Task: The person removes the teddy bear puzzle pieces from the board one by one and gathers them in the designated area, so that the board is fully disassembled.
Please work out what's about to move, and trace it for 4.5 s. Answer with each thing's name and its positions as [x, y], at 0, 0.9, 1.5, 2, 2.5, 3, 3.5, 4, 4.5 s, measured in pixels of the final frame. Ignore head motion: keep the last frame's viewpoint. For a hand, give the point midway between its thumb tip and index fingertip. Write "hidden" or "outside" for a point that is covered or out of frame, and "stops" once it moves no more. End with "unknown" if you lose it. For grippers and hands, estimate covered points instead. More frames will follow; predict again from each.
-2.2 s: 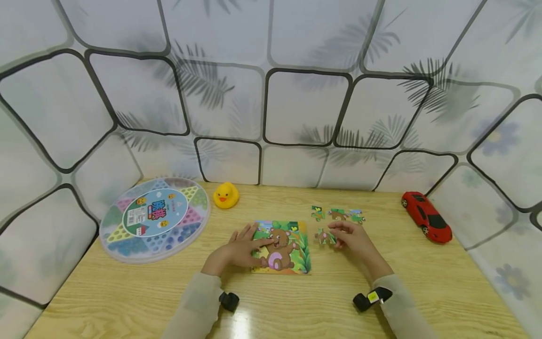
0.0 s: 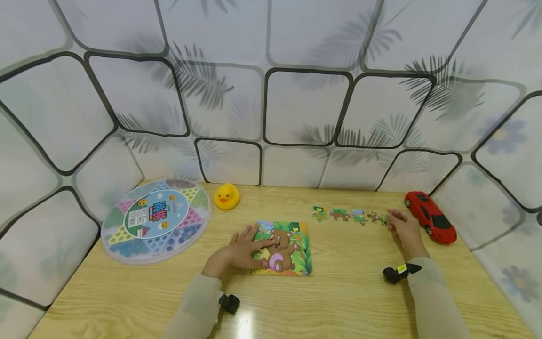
right hand: [386, 212] [384, 217] [360, 222] [332, 229] [301, 235] [288, 241] stops

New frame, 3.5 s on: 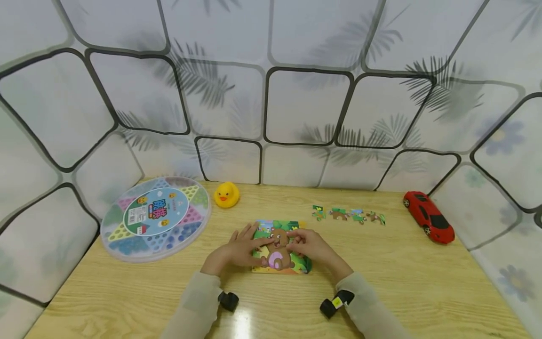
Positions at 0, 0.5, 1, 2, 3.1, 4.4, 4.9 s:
brown bear-face puzzle piece: [282, 238] [282, 238] [282, 238] [282, 236] [289, 237] [329, 229] [329, 230]
right hand: [286, 239] [285, 241] [286, 240] [288, 237] [300, 235] [334, 225] [334, 226]

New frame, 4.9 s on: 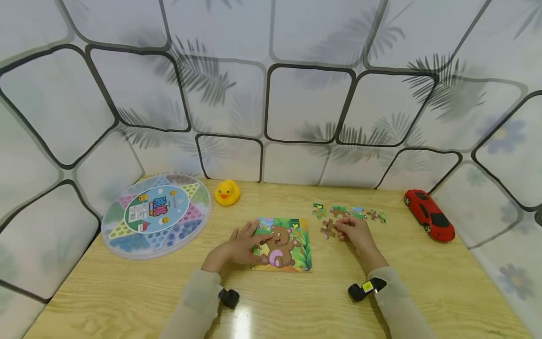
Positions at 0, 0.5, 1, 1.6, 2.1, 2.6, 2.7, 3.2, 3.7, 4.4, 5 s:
brown, yellow and green puzzle piece: hidden hidden hidden [267, 238] [267, 238] [269, 239] [269, 239] [269, 239] [269, 240] [271, 239] [295, 235]
right hand: [335, 224] [335, 225] [318, 226] [291, 236] [279, 240] [277, 243] [277, 244] [277, 243] [276, 242] [279, 239] [304, 234]

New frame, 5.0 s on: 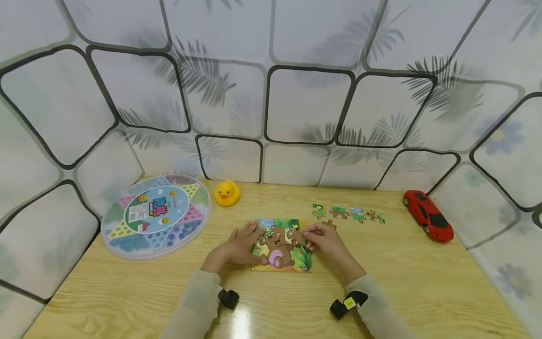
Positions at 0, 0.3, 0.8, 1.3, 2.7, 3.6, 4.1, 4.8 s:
brown, yellow and green puzzle piece: [295, 235] [311, 232] [335, 229] [348, 228] stops
right hand: [304, 234] [320, 230] [344, 226] [355, 227] [354, 228] [320, 245] [305, 253] [302, 257]

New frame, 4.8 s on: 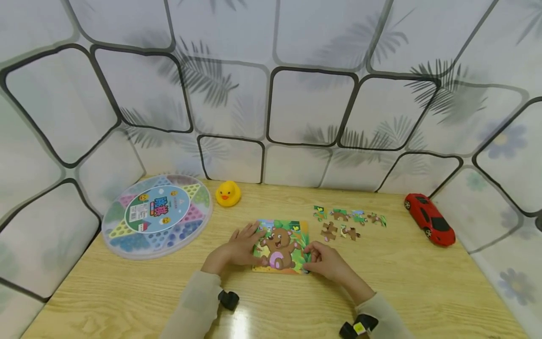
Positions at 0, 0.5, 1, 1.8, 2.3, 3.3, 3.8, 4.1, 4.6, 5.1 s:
green leaf-pattern puzzle piece: [301, 260] [300, 259] [300, 257] [302, 259] [336, 250] [371, 238] stops
right hand: [303, 259] [303, 259] [303, 257] [308, 252] [341, 244] [375, 232] [376, 232] [378, 232] [378, 231] [356, 235]

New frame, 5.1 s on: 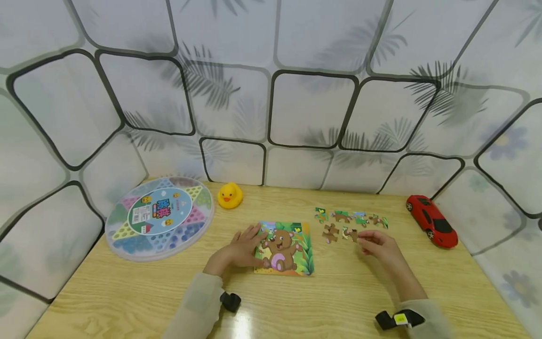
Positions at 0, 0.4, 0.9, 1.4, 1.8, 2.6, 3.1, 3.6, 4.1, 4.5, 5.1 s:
pink and brown bear-belly puzzle piece: [283, 261] [283, 261] [283, 261] [283, 261] [282, 261] [283, 259] [283, 258] [300, 255] [339, 248] [370, 247] [395, 244]
right hand: [357, 236] [338, 239] [302, 252] [290, 258] [290, 259] [291, 255] [292, 253] [309, 250] [348, 244] [378, 242] [404, 242]

